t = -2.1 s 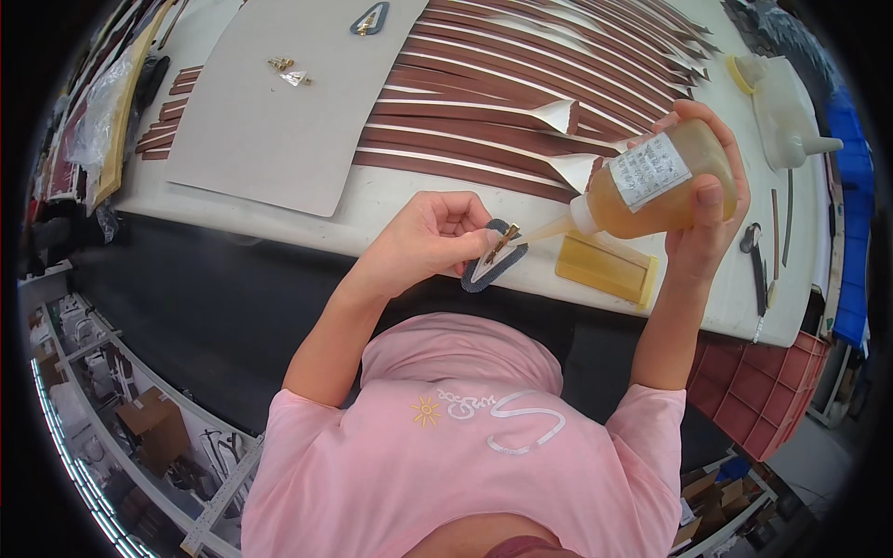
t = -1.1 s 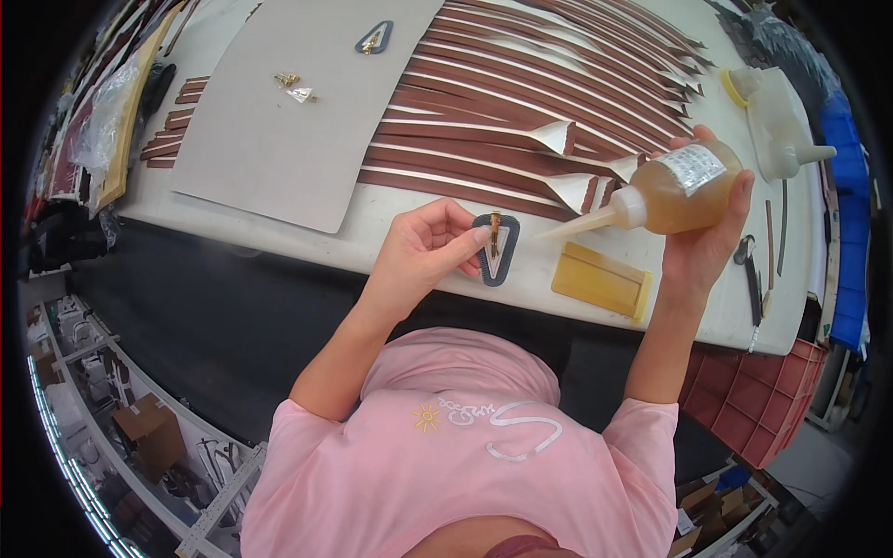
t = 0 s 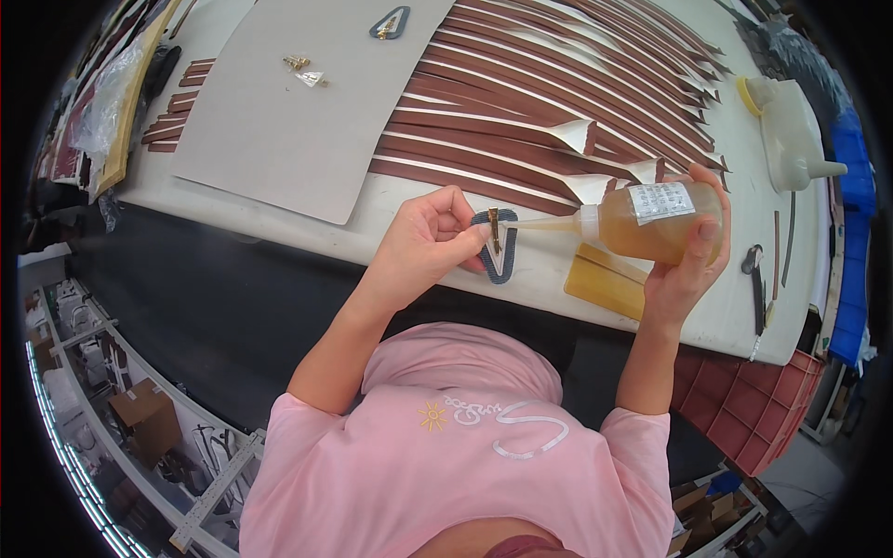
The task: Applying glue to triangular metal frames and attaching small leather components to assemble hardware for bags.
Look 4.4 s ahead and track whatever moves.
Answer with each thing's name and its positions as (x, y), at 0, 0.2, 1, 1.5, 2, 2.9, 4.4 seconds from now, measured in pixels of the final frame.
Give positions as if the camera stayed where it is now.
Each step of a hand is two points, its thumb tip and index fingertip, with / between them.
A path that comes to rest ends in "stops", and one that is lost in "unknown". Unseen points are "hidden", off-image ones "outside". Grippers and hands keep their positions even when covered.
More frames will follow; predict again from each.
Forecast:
blue triangular leather piece with gold clasp: (497, 243) (496, 243) (495, 240) (497, 239) (497, 240) (497, 240) (508, 160)
amber glue squeeze bottle: (652, 222) (651, 225) (644, 230) (640, 238) (652, 223) (643, 229) (609, 244)
left hand: (489, 230)/(470, 233) (488, 229)/(471, 233) (488, 226)/(471, 231) (489, 226)/(470, 230) (487, 224)/(471, 229) (490, 224)/(470, 228) (486, 184)/(481, 180)
right hand: (712, 220)/(696, 170) (710, 219)/(694, 171) (707, 220)/(684, 172) (696, 220)/(670, 175) (715, 215)/(688, 175) (698, 212)/(676, 177) (630, 196)/(573, 188)

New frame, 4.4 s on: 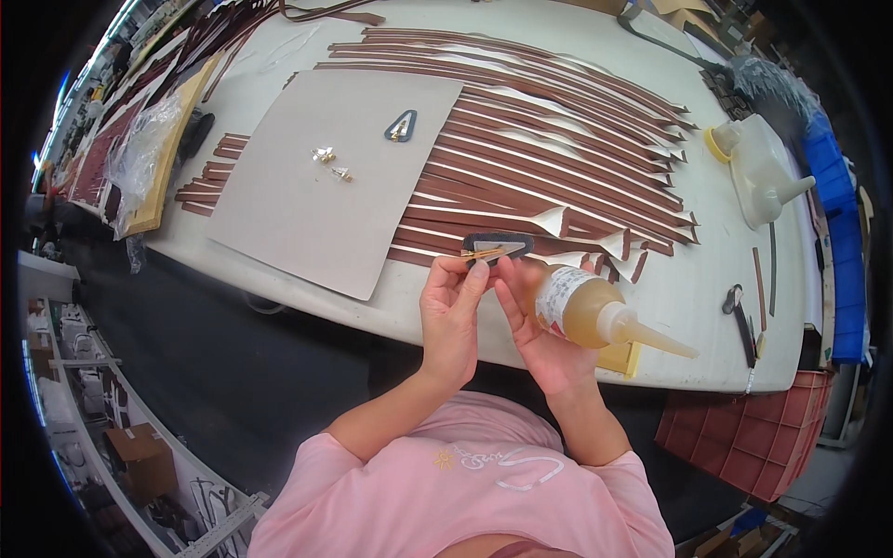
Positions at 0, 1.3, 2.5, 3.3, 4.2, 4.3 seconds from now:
blue triangular leather piece with gold clasp: (495, 248) (470, 311) (455, 308) (455, 308) (501, 295) (504, 293)
amber glue squeeze bottle: (579, 307) (631, 282) (587, 287) (584, 290) (735, 308) (738, 312)
left hand: (479, 268)/(475, 265) (459, 339)/(454, 345) (444, 338)/(444, 346) (445, 338)/(445, 346) (479, 316)/(474, 320) (482, 314)/(477, 318)
right hand: (596, 266)/(545, 266) (692, 276)/(670, 241) (639, 273)/(622, 247) (637, 274)/(621, 246) (743, 325)/(733, 294) (742, 328)/(738, 298)

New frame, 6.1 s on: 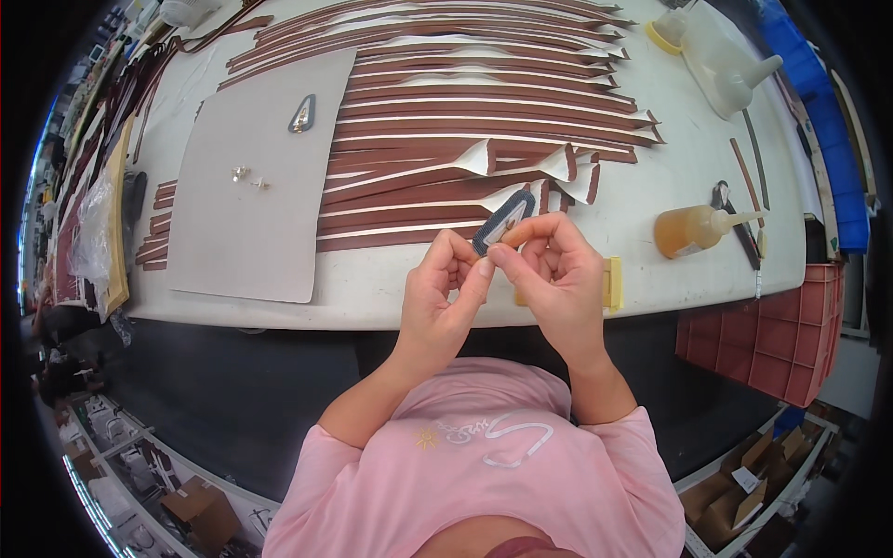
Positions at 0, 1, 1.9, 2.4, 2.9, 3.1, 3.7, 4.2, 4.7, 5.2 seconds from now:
blue triangular leather piece with gold clasp: (504, 225) (492, 244) (466, 261) (475, 251) (474, 255) (473, 256) (474, 252) (477, 253) (474, 253) (475, 263)
left hand: (489, 266)/(477, 275) (477, 270)/(464, 280) (454, 276)/(443, 292) (460, 279)/(450, 293) stops
right hand: (507, 246)/(516, 246) (549, 225)/(548, 236) (504, 255)/(508, 258) (465, 271)/(481, 266) (477, 249)/(481, 257) (480, 242)/(487, 254) (475, 271)/(484, 263) (476, 265)/(491, 263) (477, 258)/(494, 257) (532, 239)/(538, 241)

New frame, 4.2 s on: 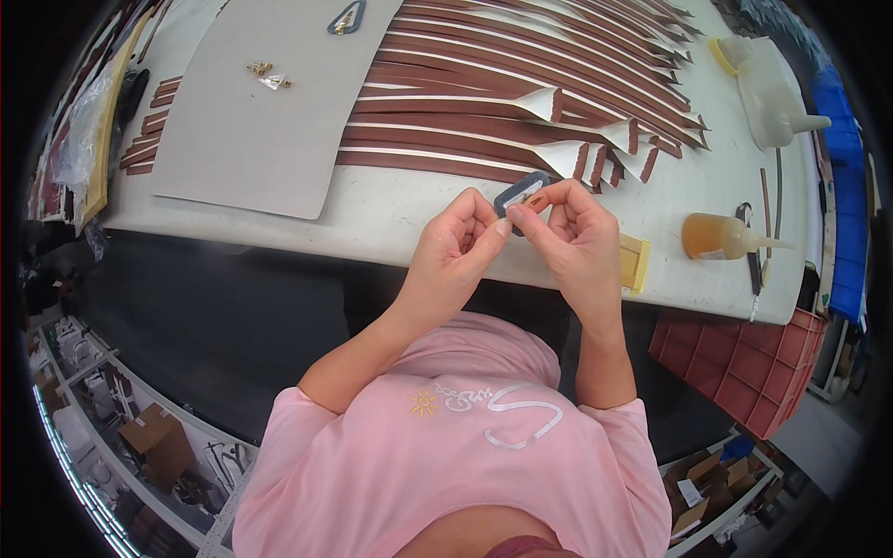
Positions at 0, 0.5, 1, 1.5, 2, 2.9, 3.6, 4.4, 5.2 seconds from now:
blue triangular leather piece with gold clasp: (522, 199) (521, 199) (521, 210) (514, 220) (516, 209) (500, 209) (501, 208) (504, 206) (427, 231)
right hand: (519, 212)/(533, 214) (524, 205)/(539, 208) (589, 199)/(593, 203) (530, 236)/(564, 180) (514, 220)/(558, 157) (499, 214)/(535, 162) (501, 214)/(539, 164) (498, 212)/(543, 162) (496, 268)/(546, 227)

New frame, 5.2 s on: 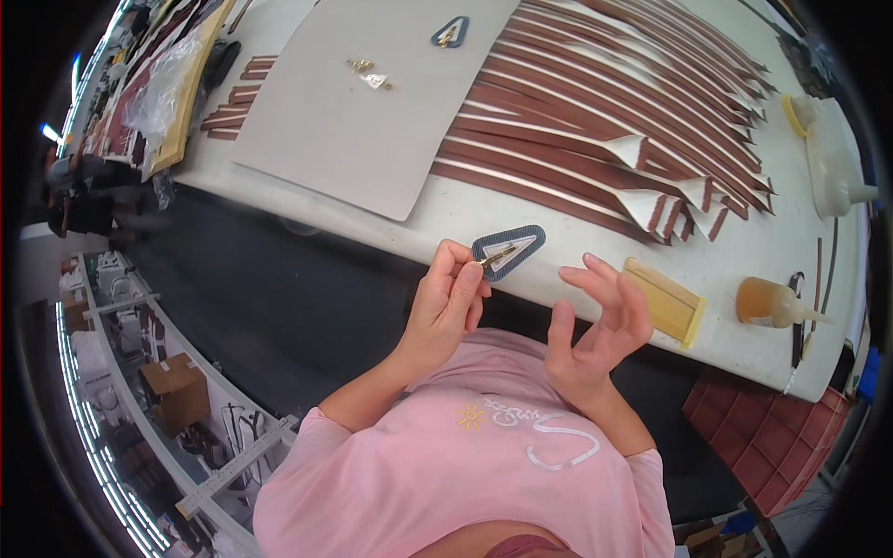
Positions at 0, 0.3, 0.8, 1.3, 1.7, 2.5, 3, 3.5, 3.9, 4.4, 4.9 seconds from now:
blue triangular leather piece with gold clasp: (507, 252) (481, 262) (480, 259) (480, 254) (482, 260) (481, 257) stops
left hand: (473, 265)/(477, 272) (455, 282)/(462, 288) stops
right hand: (565, 299)/(619, 270) (508, 315)/(506, 288) (508, 306)/(506, 299) (505, 301)/(492, 298) (522, 304)/(515, 300) (514, 309)/(500, 303) (519, 310)/(503, 303) (509, 310)/(493, 300) (512, 308)/(495, 295) stops

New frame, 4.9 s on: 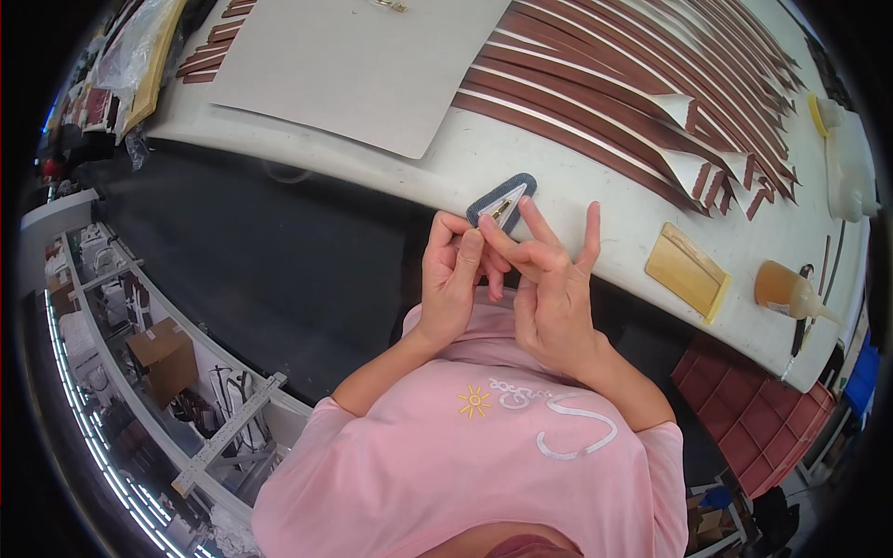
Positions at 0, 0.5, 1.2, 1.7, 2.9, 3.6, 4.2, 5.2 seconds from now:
blue triangular leather piece with gold clasp: (501, 206) (540, 208) (583, 206) (582, 202) (577, 202) (582, 206) (582, 208) (582, 191)
left hand: (470, 232)/(476, 239) (495, 196)/(488, 215) (551, 177)/(541, 198) (539, 180)/(531, 203) (526, 192)/(527, 206) (533, 194)/(535, 213) (533, 189)/(535, 208) (541, 201)/(539, 214)
right hand: (539, 270)/(526, 249) (645, 250)/(681, 203) (576, 219)/(615, 171) (575, 217)/(611, 168) (578, 211)/(610, 159) (582, 226)/(617, 170) (584, 221)/(622, 168) (612, 246)/(662, 227)

